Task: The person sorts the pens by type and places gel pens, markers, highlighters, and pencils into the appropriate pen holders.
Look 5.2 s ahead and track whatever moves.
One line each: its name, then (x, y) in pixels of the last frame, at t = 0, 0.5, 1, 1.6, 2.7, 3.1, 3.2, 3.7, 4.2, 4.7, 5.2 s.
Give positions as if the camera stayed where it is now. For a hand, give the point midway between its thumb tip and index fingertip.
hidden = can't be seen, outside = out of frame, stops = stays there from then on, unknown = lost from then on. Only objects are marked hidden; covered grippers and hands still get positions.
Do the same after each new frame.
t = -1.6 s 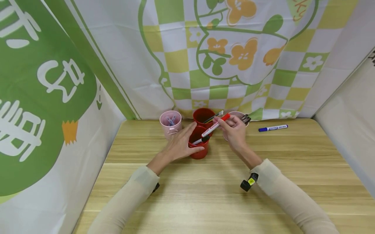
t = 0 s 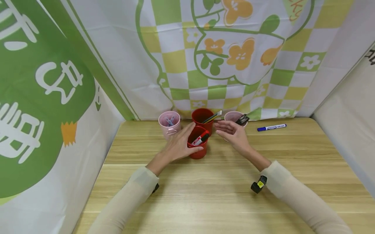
right hand: (212, 127) (214, 135) (220, 145) (230, 150) (248, 140) (252, 138) (253, 137) (256, 133) stops

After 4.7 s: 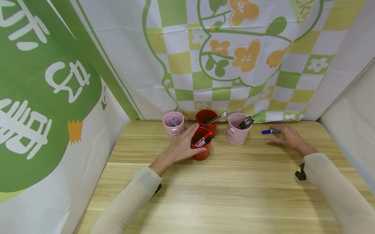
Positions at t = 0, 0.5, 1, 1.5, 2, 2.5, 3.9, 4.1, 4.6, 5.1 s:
blue-capped white marker: (276, 131) (276, 131) (275, 133) (276, 134) (275, 135) (275, 134) (281, 129) (282, 127) (281, 123) (277, 119)
right hand: (262, 133) (260, 133) (260, 132) (259, 133) (259, 133) (259, 133) (271, 121) (273, 119) (277, 115) (275, 111)

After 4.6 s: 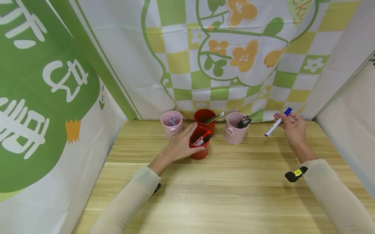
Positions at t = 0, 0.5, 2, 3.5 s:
blue-capped white marker: (278, 122) (275, 118) (240, 120) hidden
right hand: (274, 114) (273, 110) (238, 113) unknown

